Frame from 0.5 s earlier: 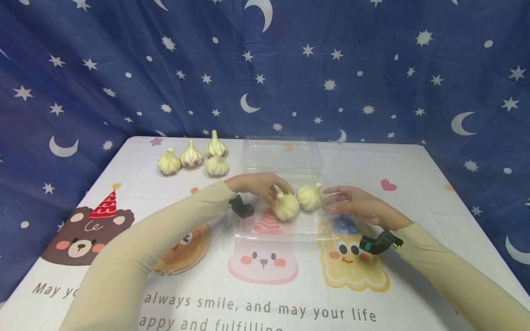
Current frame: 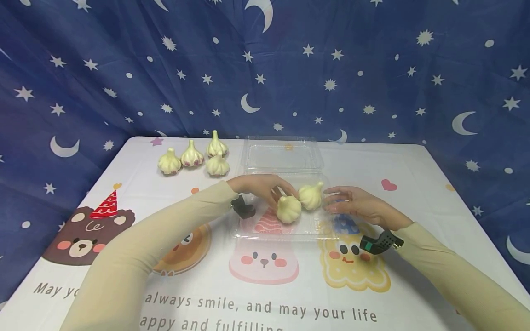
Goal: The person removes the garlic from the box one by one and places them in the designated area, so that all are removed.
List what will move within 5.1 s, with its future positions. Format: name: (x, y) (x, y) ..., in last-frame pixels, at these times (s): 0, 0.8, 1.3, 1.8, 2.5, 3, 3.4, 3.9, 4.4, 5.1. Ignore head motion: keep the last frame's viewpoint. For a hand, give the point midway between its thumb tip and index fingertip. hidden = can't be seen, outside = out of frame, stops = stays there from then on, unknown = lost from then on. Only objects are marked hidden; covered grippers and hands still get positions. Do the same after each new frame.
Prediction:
white garlic bulb: (288, 209) (294, 219) (295, 222) (297, 223) (297, 222) (297, 222) (295, 220) (292, 208) (284, 191) (260, 171)
left hand: (286, 204) (289, 210) (292, 215) (295, 217) (296, 220) (296, 222) (295, 220) (291, 209) (283, 193) (259, 170)

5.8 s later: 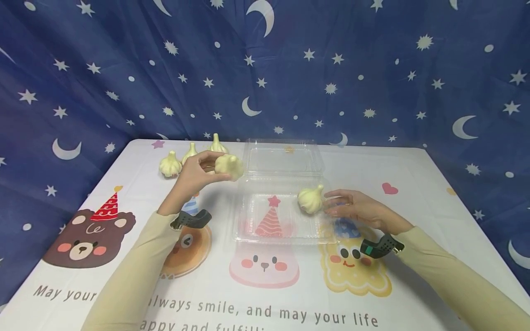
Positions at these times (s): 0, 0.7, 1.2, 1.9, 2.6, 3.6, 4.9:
white garlic bulb: (229, 167) (190, 162) (168, 157) (153, 164) (148, 175) (148, 177) (146, 179)
left hand: (227, 165) (187, 161) (166, 157) (151, 164) (144, 174) (145, 176) (141, 174)

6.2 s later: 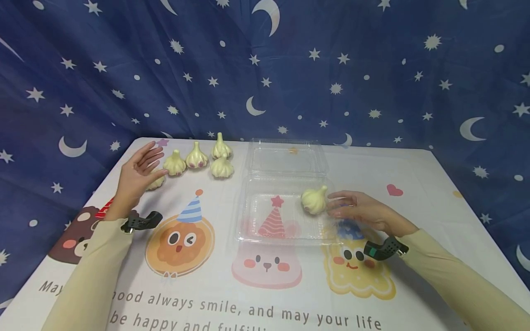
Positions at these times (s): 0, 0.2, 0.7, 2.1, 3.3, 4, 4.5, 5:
left hand: (162, 156) (172, 156) (202, 158) (298, 172) (314, 187) (314, 197) (312, 202) (312, 205)

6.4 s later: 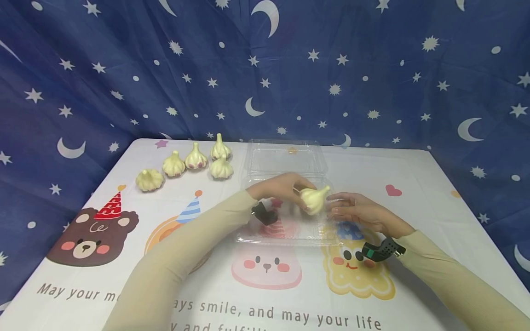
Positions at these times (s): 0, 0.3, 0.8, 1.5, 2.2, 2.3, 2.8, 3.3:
white garlic bulb: (312, 200) (305, 187) (259, 162) (201, 168) (187, 178) stops
left hand: (311, 201) (303, 187) (256, 163) (198, 168) (186, 176) stops

